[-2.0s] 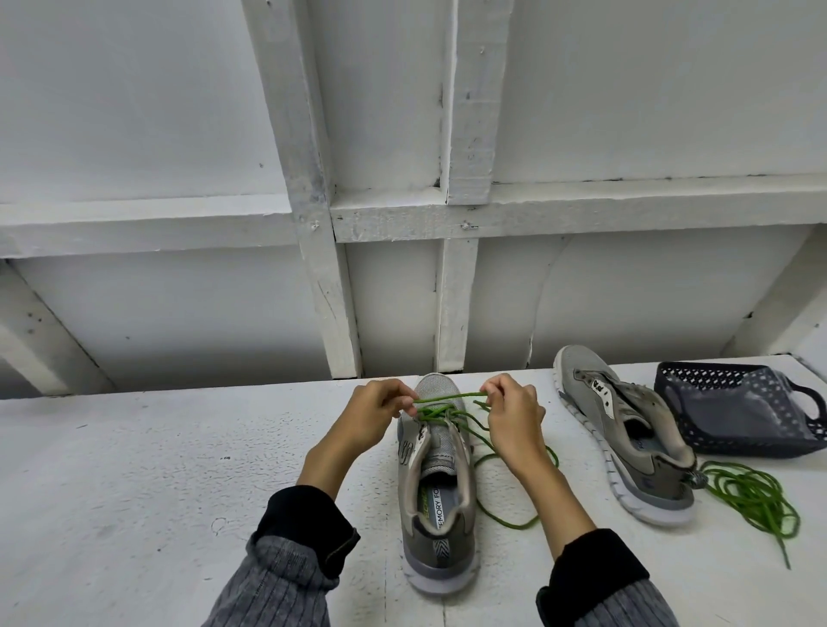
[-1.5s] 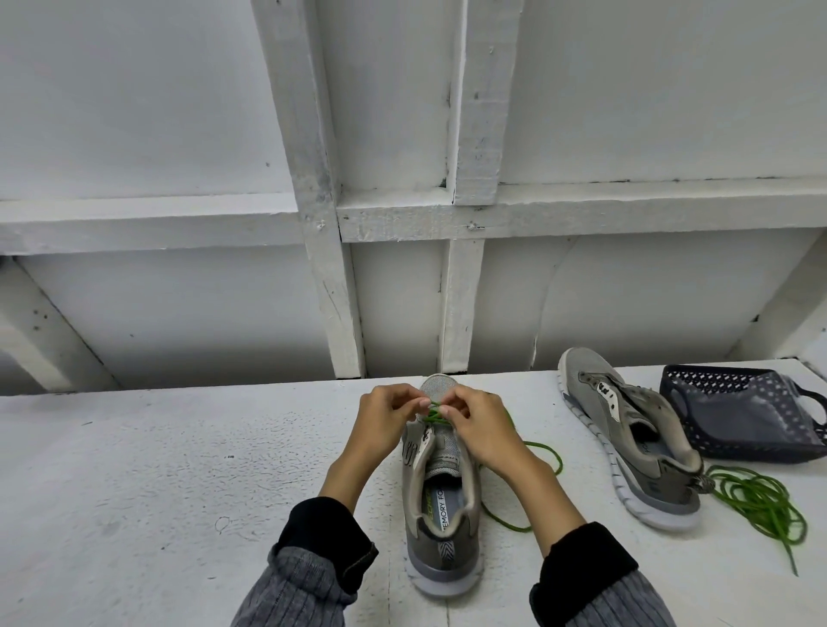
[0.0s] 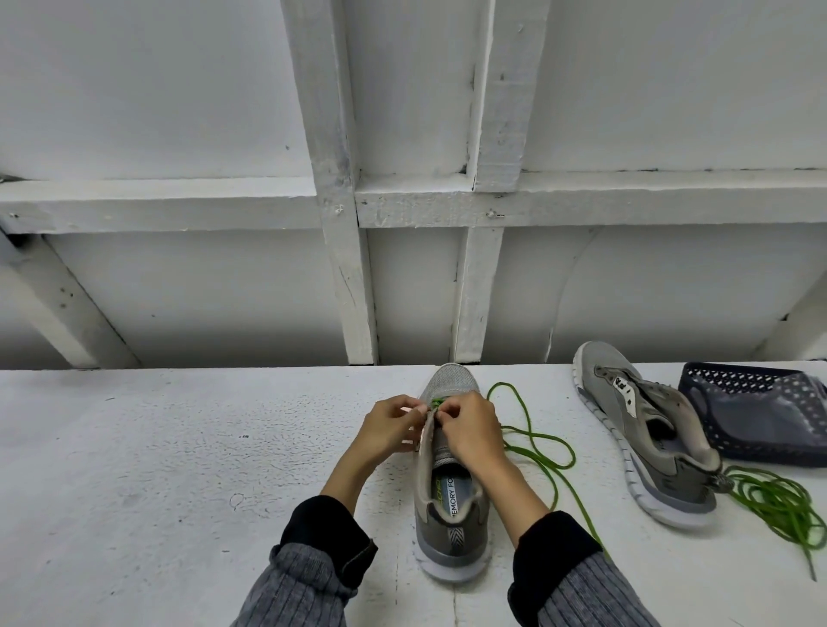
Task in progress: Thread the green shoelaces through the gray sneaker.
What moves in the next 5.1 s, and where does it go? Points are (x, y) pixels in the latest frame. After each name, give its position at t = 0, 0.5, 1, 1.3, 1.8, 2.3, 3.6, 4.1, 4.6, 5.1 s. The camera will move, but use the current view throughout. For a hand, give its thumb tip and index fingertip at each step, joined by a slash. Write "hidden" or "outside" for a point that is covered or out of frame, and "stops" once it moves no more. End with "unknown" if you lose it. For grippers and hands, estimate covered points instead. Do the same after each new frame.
green shoelace: (498, 427) (473, 410) (461, 410) (465, 410) (457, 409) (459, 408) (452, 406) stops
left hand: (423, 405)/(429, 412) (373, 380)/(381, 383) (354, 413)/(357, 412) (430, 405)/(433, 413) (323, 378)/(333, 381) (424, 411)/(429, 409) (425, 417)/(426, 424) (422, 411)/(421, 425) (381, 403)/(393, 408) (367, 413)/(362, 415)
right hand: (438, 410)/(432, 413) (457, 417)/(481, 415) (463, 416)/(479, 432) (466, 415)/(481, 432) (463, 412)/(476, 430) (466, 413)/(481, 432) (462, 411)/(476, 431) (475, 418)/(471, 419) (470, 399)/(472, 398) (460, 420)/(472, 415)

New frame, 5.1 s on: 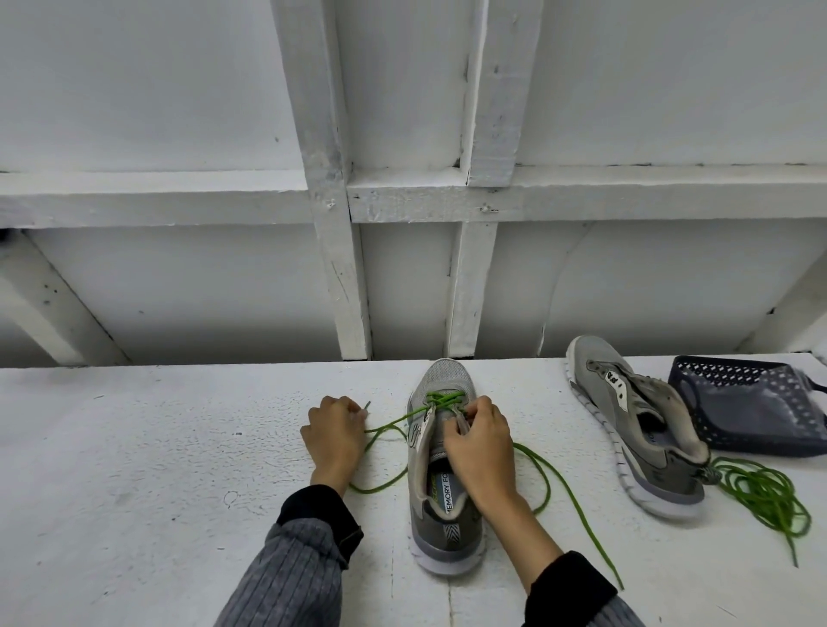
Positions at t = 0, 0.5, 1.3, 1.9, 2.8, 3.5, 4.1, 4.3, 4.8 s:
gray sneaker: (445, 467) (445, 468) (451, 468) (448, 469) (448, 471) (447, 470) (425, 439) stops
green shoelace: (442, 403) (443, 402) (460, 404) (456, 401) (453, 403) (445, 405) (458, 396) (454, 394) (444, 388)
left hand: (361, 409)/(355, 410) (420, 385)/(429, 383) (459, 410)/(456, 419) (462, 406)/(458, 414) (455, 414)/(447, 413) (433, 430)/(424, 416) (407, 403)/(398, 403) stops
right hand: (453, 415)/(465, 410) (478, 411)/(478, 444) (481, 422)/(474, 423) (477, 405)/(462, 427) (482, 381)/(476, 384) (471, 409)/(467, 419) (525, 351)/(524, 368) (491, 418)/(494, 435) (477, 414)/(478, 390)

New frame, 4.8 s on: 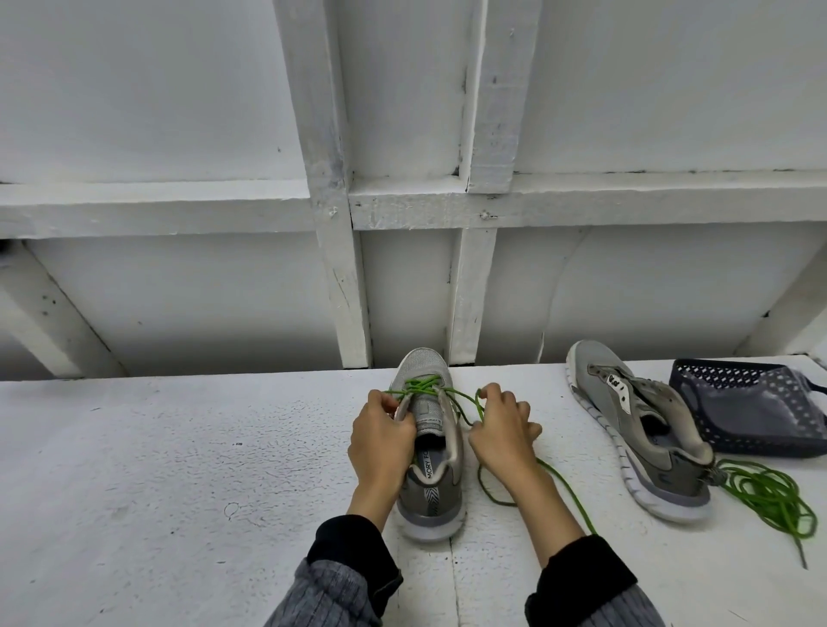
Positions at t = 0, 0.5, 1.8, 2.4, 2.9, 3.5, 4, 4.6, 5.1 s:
left hand: (407, 405)/(397, 410) (408, 404)/(397, 410) (406, 409)/(411, 386) (415, 411)/(430, 387) (428, 383)/(432, 394) (425, 390)/(426, 393) (419, 389)/(423, 393) (423, 381)/(423, 392) (425, 374)/(435, 374)
right hand: (480, 420)/(481, 396) (460, 391)/(457, 404) (469, 395)/(459, 394) (457, 396)/(453, 387) (459, 382)/(461, 406) (463, 410)/(480, 424) (464, 398)/(465, 404) (461, 378)/(459, 381) (449, 357)/(447, 360)

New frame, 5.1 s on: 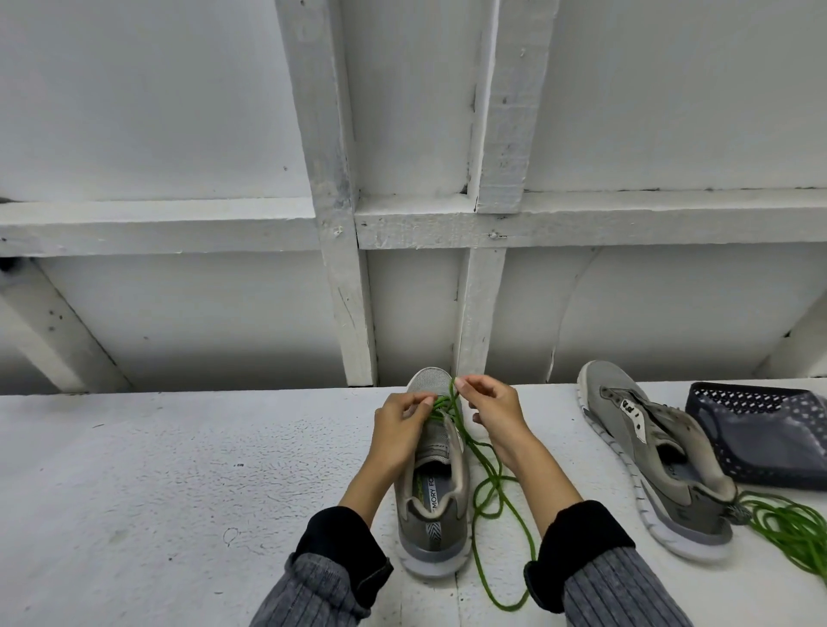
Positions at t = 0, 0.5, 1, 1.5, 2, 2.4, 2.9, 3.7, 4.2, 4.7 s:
green shoelace: (452, 414) (451, 413) (442, 411) (426, 409) (449, 409) (450, 413) (453, 413) (449, 415) (434, 413) (432, 411)
left hand: (431, 397)/(442, 396) (422, 391)/(432, 408) (389, 364)/(389, 396) (405, 371)/(397, 411) (345, 343)/(350, 369) (351, 410)/(359, 421) (367, 391)/(365, 399) (425, 418)/(416, 423) (389, 427)/(409, 425) (396, 425)/(406, 435)
right hand: (456, 379)/(454, 383) (463, 392)/(461, 392) (472, 406)/(469, 381) (425, 394)/(414, 400) (534, 390)/(525, 394) (565, 424)/(550, 423) (538, 432)/(552, 420) (461, 389)/(456, 390) (429, 413)/(426, 413) (424, 416)/(421, 420)

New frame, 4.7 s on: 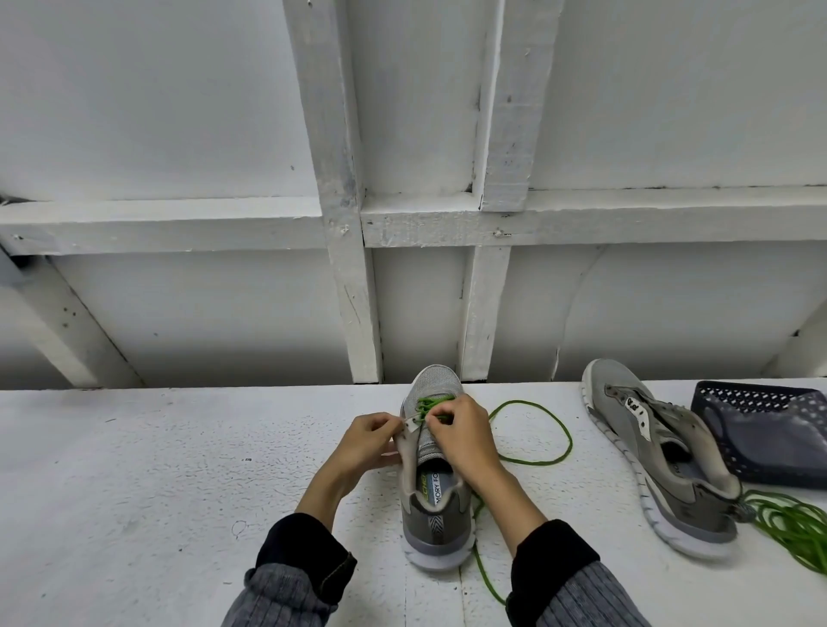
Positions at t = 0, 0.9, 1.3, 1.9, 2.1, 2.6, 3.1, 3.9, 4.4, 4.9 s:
left hand: (401, 422)/(411, 431) (364, 392)/(370, 396) (312, 440)/(312, 444) (398, 406)/(399, 427) (366, 398)/(374, 433) (319, 398)/(352, 405) (409, 416)/(415, 418) (360, 420)/(337, 424) (407, 413)/(411, 420) (379, 398)/(385, 438)
right hand: (429, 412)/(426, 416) (427, 425)/(461, 412) (443, 432)/(462, 433) stops

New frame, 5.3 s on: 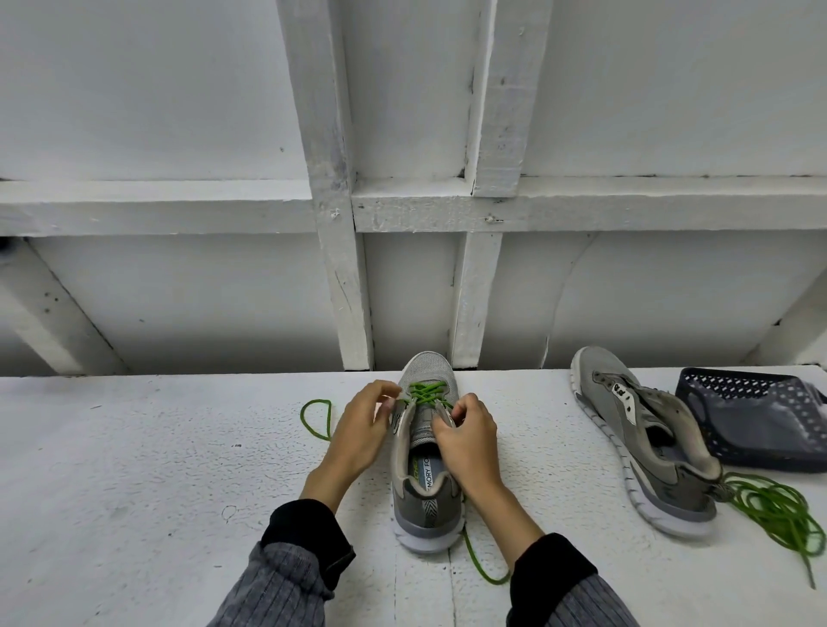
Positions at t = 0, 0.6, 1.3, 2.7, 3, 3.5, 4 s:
green shoelace: (425, 393) (425, 393) (424, 394) (418, 398) (418, 397) (416, 400) (409, 400)
left hand: (391, 399)/(400, 394) (385, 389)/(387, 408) (389, 391)/(395, 427) (370, 426)/(383, 428) (368, 426)/(368, 429) (355, 375)/(352, 371) (327, 434)/(332, 432)
right hand: (437, 416)/(453, 421) (436, 417)/(452, 420) (445, 388)/(448, 403) (436, 413)/(431, 393) stops

